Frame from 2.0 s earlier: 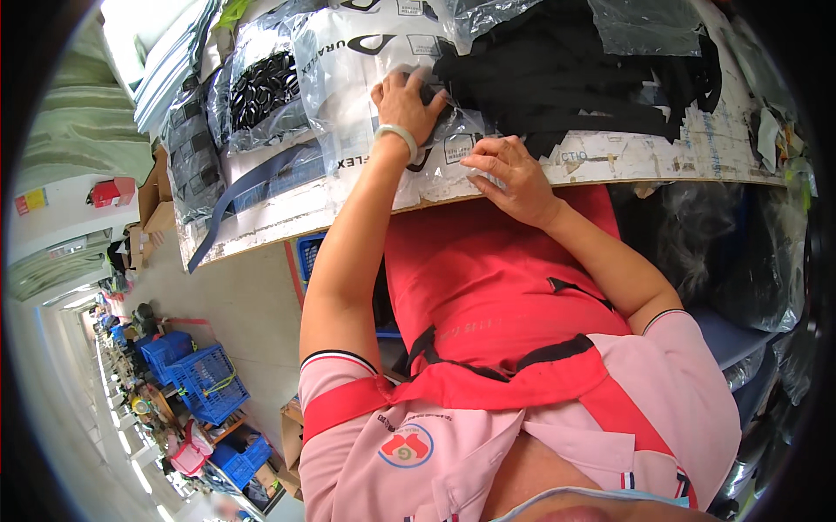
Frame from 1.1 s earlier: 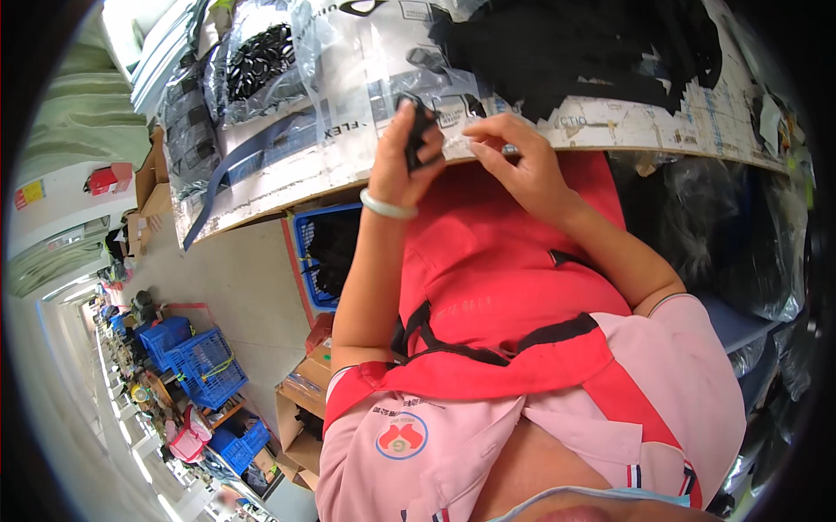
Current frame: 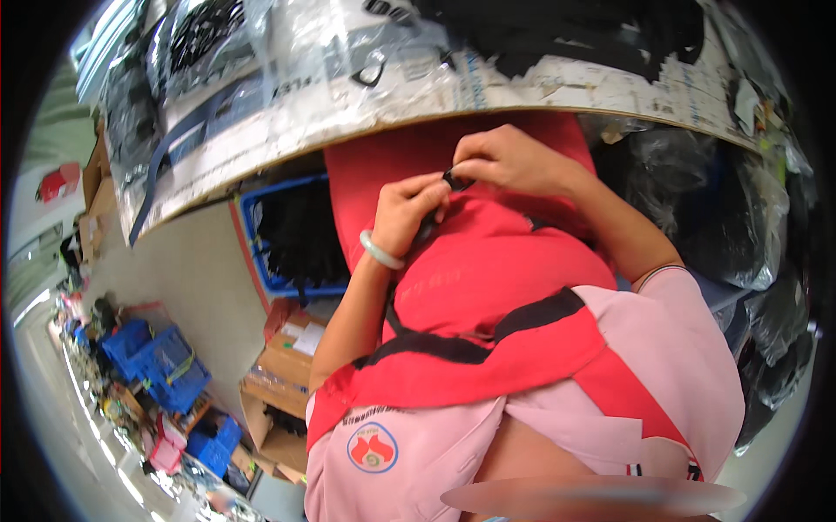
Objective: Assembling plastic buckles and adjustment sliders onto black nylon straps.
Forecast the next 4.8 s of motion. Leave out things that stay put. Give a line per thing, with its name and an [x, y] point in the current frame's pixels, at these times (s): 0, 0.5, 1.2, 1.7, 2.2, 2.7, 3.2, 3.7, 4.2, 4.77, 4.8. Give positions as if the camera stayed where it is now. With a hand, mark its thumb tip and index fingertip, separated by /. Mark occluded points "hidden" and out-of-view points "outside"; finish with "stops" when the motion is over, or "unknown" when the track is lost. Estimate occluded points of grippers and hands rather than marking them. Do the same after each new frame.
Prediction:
handful of black plastic buckles: [427, 224] [428, 196] [428, 194] [421, 177] [402, 190] [414, 190] [400, 211] [282, 291] [380, 231] [399, 221] [399, 218]
black nylon strap: hidden [511, 60] [477, 165] [469, 160] [476, 171] [454, 168] [427, 188] hidden hidden hidden hidden
black plastic buckle: [455, 179] [429, 158] [424, 132] [415, 126] [424, 140] [417, 136] [423, 165] hidden hidden hidden hidden
black plastic buckle: hidden hidden hidden hidden hidden hidden hidden hidden [392, 191] [416, 179] [414, 178]
left hand: [443, 187]/[453, 186] [416, 160]/[434, 166] [429, 149]/[439, 141] [423, 142]/[420, 130] [411, 147]/[423, 135] [414, 143]/[418, 136] [413, 171]/[413, 157] [257, 262]/[273, 248] [342, 184]/[398, 184] [412, 185]/[418, 178] [410, 184]/[418, 180]
right hand: [462, 171]/[463, 170] [503, 49]/[504, 31] [452, 133]/[451, 147] [441, 121]/[436, 134] [437, 127]/[430, 134] [442, 143]/[450, 139] [431, 158]/[432, 173] [383, 199]/[382, 195] [396, 179]/[401, 183] [433, 137]/[432, 143] [440, 120]/[438, 120]

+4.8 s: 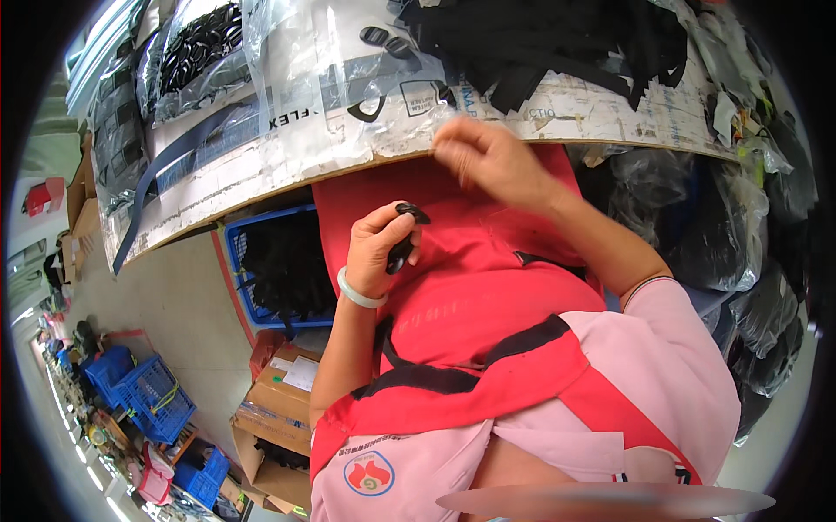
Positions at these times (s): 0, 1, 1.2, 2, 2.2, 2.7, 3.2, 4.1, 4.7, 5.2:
handful of black plastic buckles: [398, 253] [383, 215] [388, 217] [398, 245] [401, 246] [413, 253] [406, 249] [405, 252] [277, 335] [394, 264]
black nylon strap: hidden [472, 220] [469, 219] [465, 234] [434, 199] [444, 178] [432, 200] [428, 214] [316, 287] hidden
black plastic buckle: [413, 213] [409, 182] [406, 187] [408, 199] [411, 187] [431, 201] [409, 192] [415, 197] hidden hidden
left hand: [410, 219]/[417, 215] [412, 198]/[407, 192] [414, 199]/[408, 193] [398, 196]/[407, 191] [399, 191]/[410, 187] [422, 200]/[424, 198] [404, 198]/[401, 189] [408, 206]/[407, 197] [238, 312]/[264, 290] [359, 215]/[406, 213]
right hand: [441, 155]/[438, 155] [434, 190]/[438, 204] [428, 186]/[433, 200] [420, 189]/[414, 183] [436, 199]/[430, 194] [456, 180]/[450, 175] [432, 186]/[431, 182] [427, 185]/[426, 187] [393, 229]/[392, 228] [409, 220]/[410, 225]

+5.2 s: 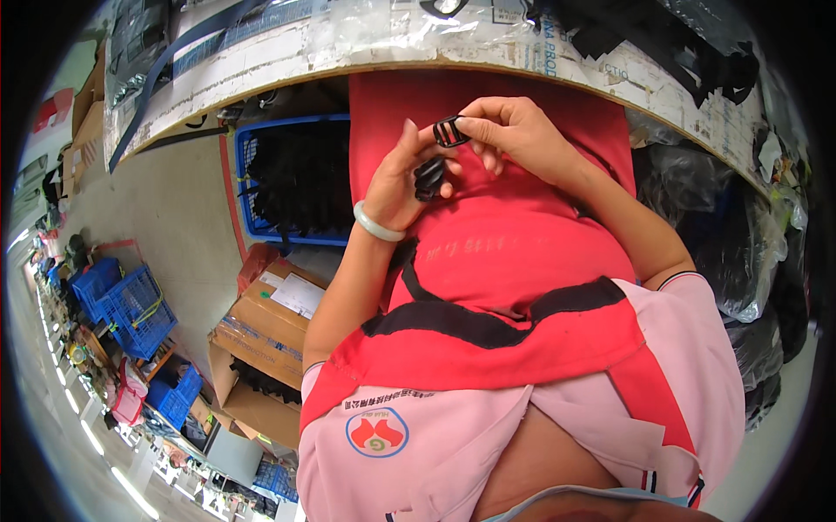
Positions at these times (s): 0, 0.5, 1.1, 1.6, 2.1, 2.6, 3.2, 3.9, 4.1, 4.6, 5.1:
handful of black plastic buckles: [428, 180] [433, 155] [456, 148] [467, 166] [463, 151] [449, 137] [450, 158] [456, 150] [447, 163] [267, 216] [450, 177]
black nylon strap: hidden hidden hidden hidden [543, 124] [532, 148] [521, 150] [488, 132] [476, 146] hidden hidden
black nylon strap: hidden [581, 27] [623, 68] [640, 65] [624, 64] [624, 64] [624, 64] [624, 64] [624, 64] [628, 67] [512, 170]
black plastic buckle: [451, 132] [439, 124] [472, 103] [485, 128] [482, 105] [478, 106] [474, 116] [474, 110] [476, 124] hidden hidden
left hand: [401, 119]/[453, 129] [439, 121]/[449, 121] [470, 109]/[478, 120] [482, 132]/[487, 139] [479, 115]/[482, 116] [475, 122]/[472, 115] [460, 119]/[467, 109] [468, 115]/[470, 107] [461, 123]/[468, 122] [254, 201]/[253, 184] [464, 151]/[448, 107]
right hand: [459, 133]/[458, 141] [553, 16]/[553, 4] [535, 70]/[530, 55] [576, 53]/[577, 47] [546, 103]/[537, 88] [500, 99]/[497, 111] [492, 105]/[484, 111] [490, 113]/[496, 126] [489, 118]/[485, 130] [561, 73]/[565, 49] [470, 140]/[460, 129]

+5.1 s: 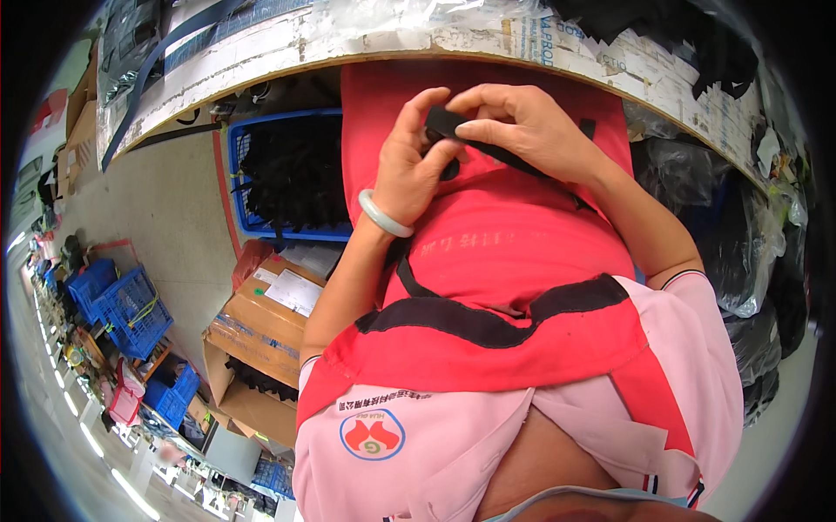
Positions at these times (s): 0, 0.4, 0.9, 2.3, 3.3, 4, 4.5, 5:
handful of black plastic buckles: [447, 166] [424, 145] [439, 147] [428, 131] [435, 140] [269, 212] [431, 141] [441, 157]
black nylon strap: [511, 158] [512, 145] [514, 123] [509, 134] [472, 121] hidden hidden hidden
black nylon strap: hidden hidden hidden hidden hidden [592, 30] [565, 97] [483, 119]
left hand: [461, 140]/[445, 95] [457, 136]/[447, 91] [447, 110]/[450, 96] [455, 110]/[458, 94] [447, 101]/[449, 90] [262, 197]/[258, 181] [424, 109]/[445, 101] [444, 117]/[464, 103]
right hand: [468, 128]/[457, 117] [468, 118]/[463, 136] [481, 81]/[476, 87] [467, 85]/[460, 97] [475, 82]/[476, 101] [608, 36]/[604, 21] [555, 74]/[552, 56] [472, 130]/[464, 112]

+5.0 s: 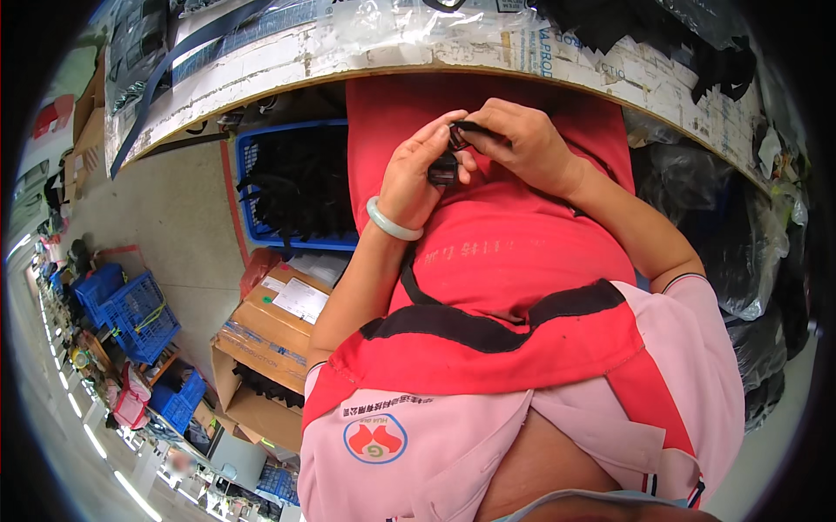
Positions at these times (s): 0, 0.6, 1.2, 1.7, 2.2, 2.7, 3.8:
handful of black plastic buckles: [443, 170] hidden hidden hidden hidden [429, 151] hidden
black nylon strap: [483, 132] [486, 141] [484, 130] [507, 170] [505, 162] [507, 148] [512, 144]
black plastic buckle: [456, 134] hidden hidden hidden hidden [448, 107] [472, 117]
left hand: [445, 131]/[465, 116] [453, 143]/[459, 125] [450, 135]/[452, 117] [460, 101]/[467, 86] [459, 80]/[463, 70] [439, 108]/[446, 110] [467, 128]/[467, 116]
right hand: [472, 143]/[464, 125] [476, 131]/[469, 128] [475, 117]/[469, 109] [495, 162]/[492, 166] [494, 151]/[489, 156] [490, 120]/[490, 136] [489, 104]/[479, 111]

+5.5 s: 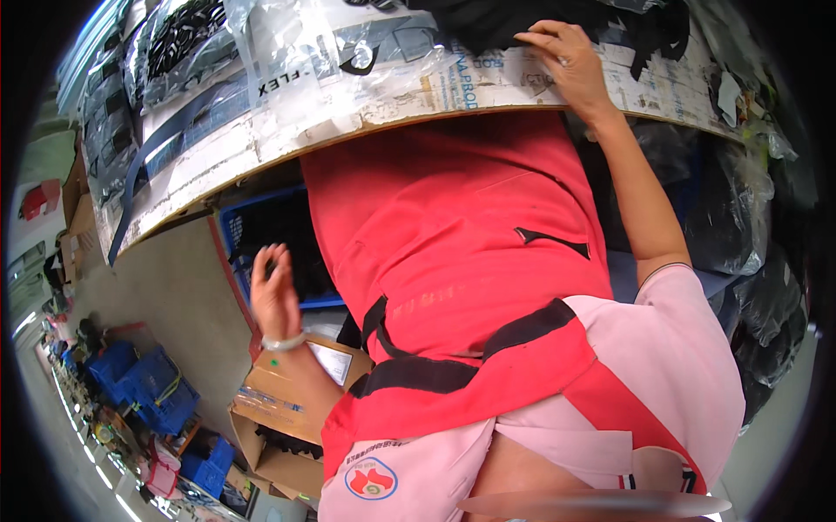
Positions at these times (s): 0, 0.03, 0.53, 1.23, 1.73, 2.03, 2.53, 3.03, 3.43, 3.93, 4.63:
black nylon strap: [512, 37] [503, 34] [510, 44] [458, 208] [459, 204] [457, 201] [429, 194] [426, 194] [415, 192] [360, 221] hidden
black plastic buckle: [270, 268] [283, 257] [370, 193] [393, 178] [400, 179] [397, 175] [401, 181] [402, 174] [401, 176] [344, 266] hidden
left hand: [269, 269]/[262, 252] [288, 255]/[280, 236] [379, 194]/[378, 194] [404, 190]/[401, 176] [394, 191]/[395, 176] [395, 190]/[396, 176] [391, 187]/[405, 173] [397, 185]/[397, 172] [400, 189]/[396, 175] [333, 273]/[338, 261] [365, 49]/[359, 21]
right hand: [535, 49]/[519, 34] [532, 45]/[516, 31] [526, 39]/[519, 25] [408, 179]/[414, 194] [410, 176]/[397, 177] [411, 174]/[398, 158] [415, 185]/[415, 177] [420, 180]/[435, 186] [413, 171]/[424, 182] [420, 145]/[417, 151] [437, 151]/[430, 144]

